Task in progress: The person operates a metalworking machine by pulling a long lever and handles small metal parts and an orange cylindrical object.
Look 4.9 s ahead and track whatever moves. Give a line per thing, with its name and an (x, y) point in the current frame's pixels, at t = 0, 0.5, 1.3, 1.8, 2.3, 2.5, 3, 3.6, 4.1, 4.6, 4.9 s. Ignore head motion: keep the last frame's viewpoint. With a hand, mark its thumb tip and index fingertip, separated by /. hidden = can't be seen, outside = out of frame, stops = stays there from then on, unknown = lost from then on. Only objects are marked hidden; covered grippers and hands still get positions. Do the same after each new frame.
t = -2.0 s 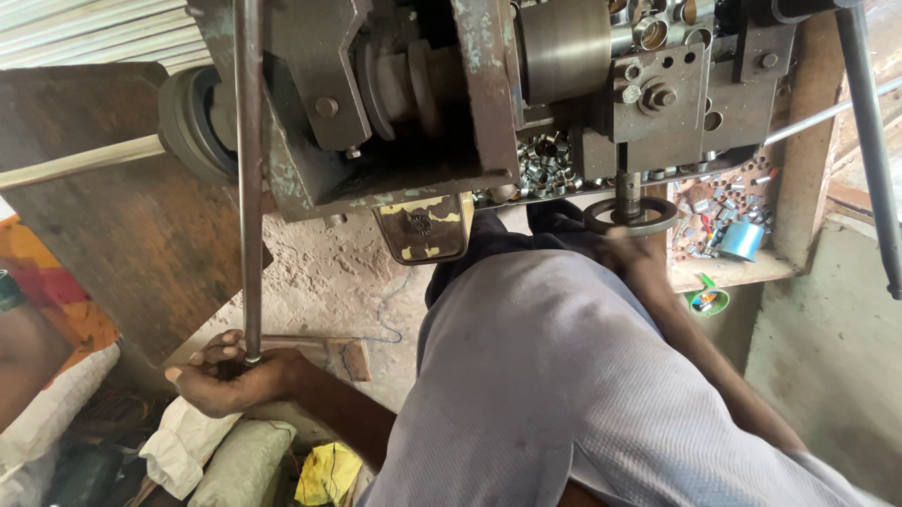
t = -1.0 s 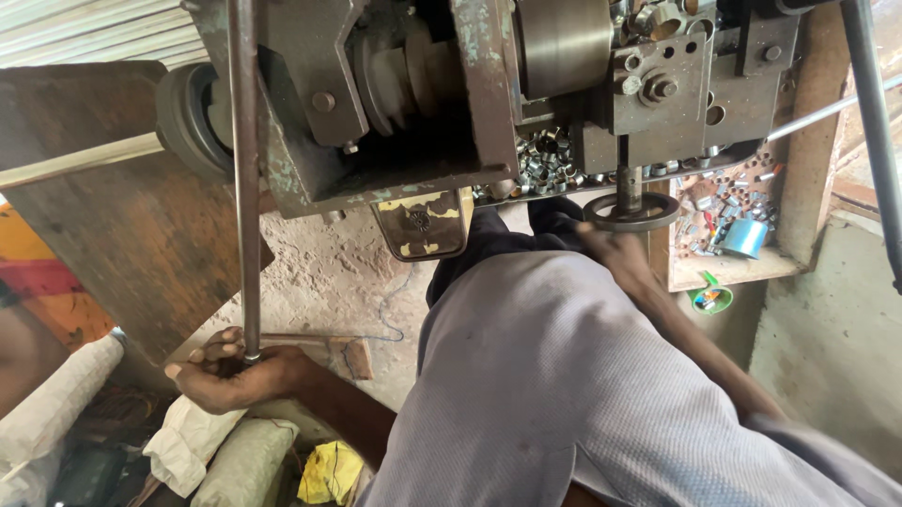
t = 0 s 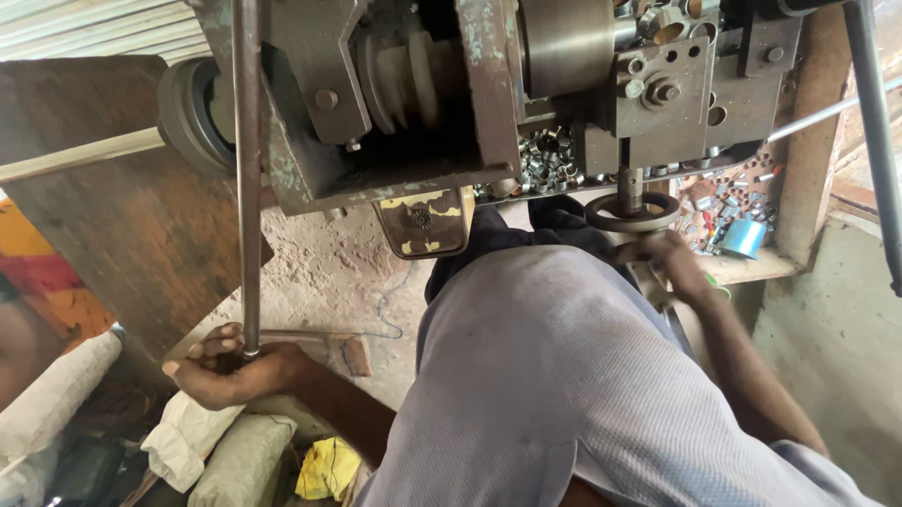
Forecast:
left hand: (174, 377)/(200, 348) (217, 348)/(182, 366) (200, 372)/(181, 353) (225, 350)/(183, 370) (218, 344)/(185, 366) (210, 348)/(182, 362) (201, 361)/(171, 350) (218, 357)/(188, 356) (230, 335)/(202, 359) (221, 344)/(187, 358) (188, 371)/(215, 347)
right hand: (633, 243)/(615, 248) (699, 196)/(650, 200) (631, 223)/(620, 239) (599, 242)/(601, 240) (620, 246)/(618, 241) (637, 218)/(635, 212) (720, 196)/(666, 200) (699, 204)/(654, 224) (636, 250)/(622, 256) (592, 237)/(604, 249) (625, 218)/(617, 217)

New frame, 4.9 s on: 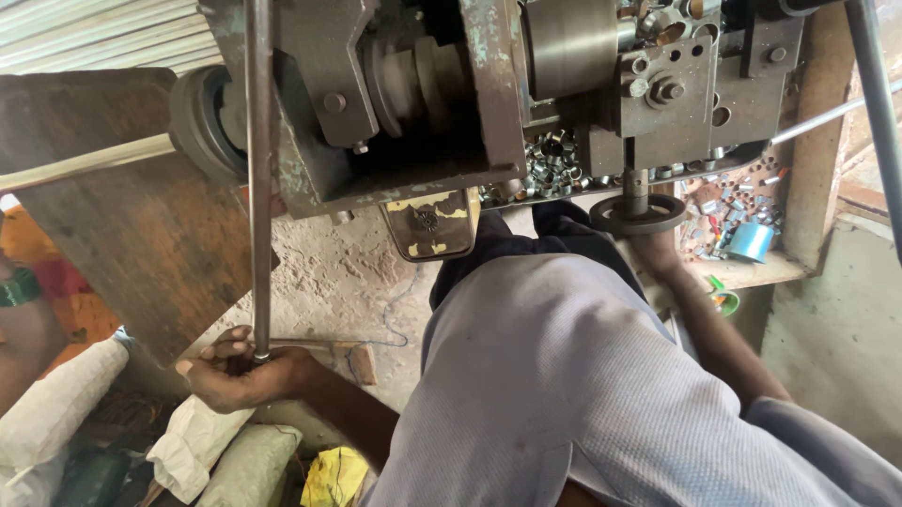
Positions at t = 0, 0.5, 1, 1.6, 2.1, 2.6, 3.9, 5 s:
long steel lever with knob: (259, 180) (269, 174) (267, 171) (274, 173) (304, 173) (344, 178) (358, 195) (361, 195)
metal handwheel: (637, 214) (646, 210) (644, 209) (642, 210) (644, 189) (672, 202) stops
left hand: (189, 371)/(216, 348) (220, 355)/(192, 350) (217, 366)/(198, 350) (209, 360)/(244, 343) (308, 315)/(306, 311) (369, 286)/(352, 267) (379, 290)/(367, 273) (380, 284)/(367, 270)
right hand: (623, 218)/(615, 217) (732, 187)/(675, 197) (719, 193)/(664, 219) (594, 237)/(591, 221) (598, 222)/(580, 198) (763, 145)/(774, 108) outside outside

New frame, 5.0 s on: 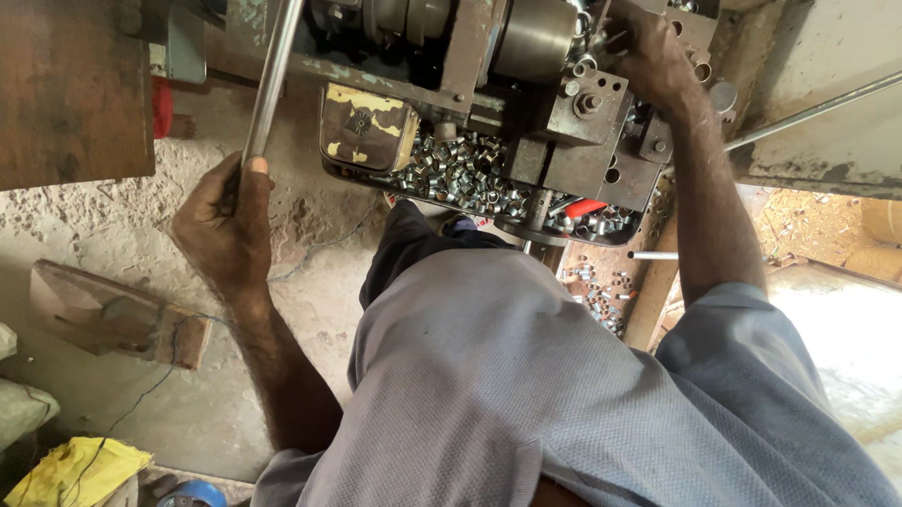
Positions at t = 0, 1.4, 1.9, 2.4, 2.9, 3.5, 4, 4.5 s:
right hand: (600, 54)/(606, 14) (598, 48)/(611, 21) (587, 39)/(589, 21) (592, 33)/(589, 23) (599, 33)/(602, 24) (655, 64)/(646, 60) (640, 67)/(631, 62) (596, 40)/(581, 36)

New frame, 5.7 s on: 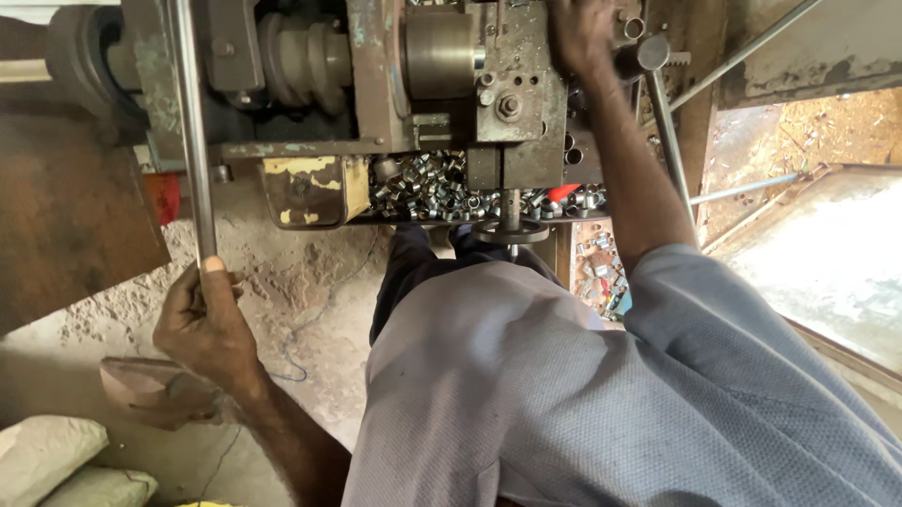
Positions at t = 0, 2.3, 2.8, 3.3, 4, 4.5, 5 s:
long steel lever with knob: (194, 127) (210, 119) (250, 138) (329, 143) (352, 122) (309, 95) (74, 139)
left hand: (210, 267)/(208, 261) (226, 253)/(228, 251) (267, 275)/(260, 239) (314, 283)/(322, 262) (351, 282)/(349, 243) (287, 267)/(319, 198) (384, 288)/(383, 272)
right hand: (542, 2)/outside (645, 19)/(645, 13) (448, 161)/(432, 127) (484, 145)/(481, 113) (525, 173)/(523, 156) (512, 250)/(517, 248) (522, 232)/(540, 240)

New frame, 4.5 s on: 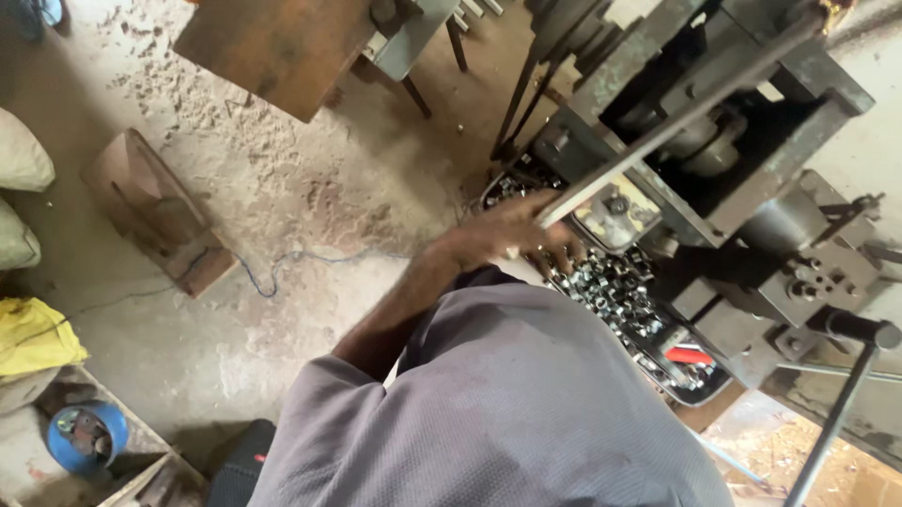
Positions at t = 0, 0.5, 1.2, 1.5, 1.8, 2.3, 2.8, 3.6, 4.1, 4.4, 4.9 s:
long steel lever with knob: (669, 130) (474, 47) stops
orange cylindrical handle: (689, 356) (689, 356) (689, 356) (689, 356) (689, 356) (689, 356) (689, 356) (689, 356) (658, 274) (657, 273) (663, 352)
small metal ring: hidden hidden (662, 213) (680, 236) (685, 237) (696, 238) (702, 258) hidden hidden hidden hidden
left hand: (563, 233)/(576, 197) (459, 291)/(459, 278) (398, 298)/(402, 289) (430, 268)/(425, 261) (476, 282)/(472, 273) (458, 267)/(455, 257) (459, 266)/(452, 252) (450, 268)/(440, 256) (454, 260)/(449, 248) (580, 247)/(597, 247) (657, 223)/(657, 208)
right hand: (597, 330)/(598, 330) (619, 321)/(624, 336) (652, 217)/(669, 200) (667, 241)/(678, 216) (661, 240)/(668, 220) (671, 238)/(677, 222) (673, 253)/(680, 242) (642, 308)/(651, 309) (621, 268)/(627, 270) (619, 261)/(639, 276) (614, 349)/(632, 351)

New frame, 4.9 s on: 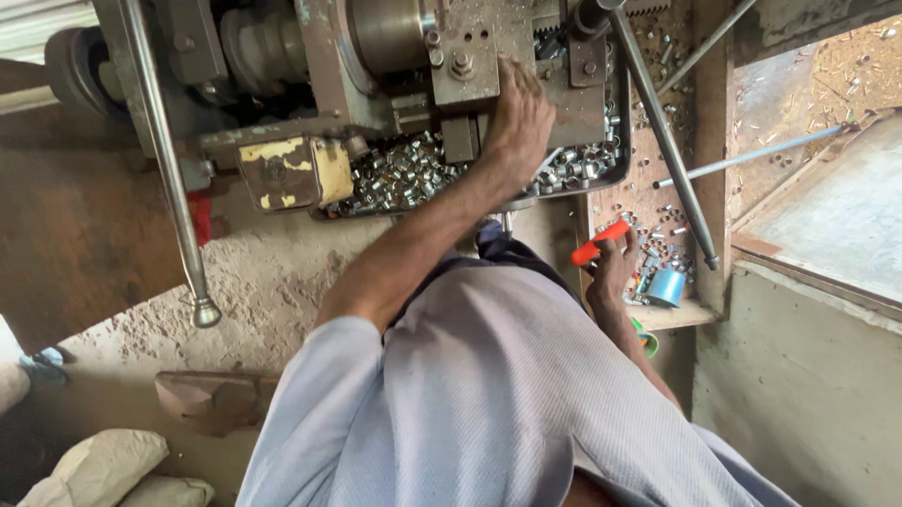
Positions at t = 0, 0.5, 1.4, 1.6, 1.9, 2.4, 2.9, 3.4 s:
orange cylindrical handle: (600, 242) (622, 234) (430, 257) (418, 260) (417, 261) (417, 265) (407, 290) (443, 285)
small metal ring: hidden hidden (433, 171) (432, 188) (429, 202) (428, 207) (436, 220) (441, 236)
left hand: (516, 120)/(506, 106) (530, 103)/(532, 98) (407, 190)/(415, 132) (411, 204)/(430, 162) (427, 227)/(425, 179) (430, 226)/(428, 190) (436, 247)/(435, 196) (449, 266)/(449, 220)
right hand: (601, 242)/(628, 226) (627, 235)/(643, 212) (514, 225)/(529, 187) (493, 230)/(504, 195) (487, 223)/(492, 203) (484, 232)/(486, 210) (489, 247)/(497, 214) (479, 252)/(492, 215)

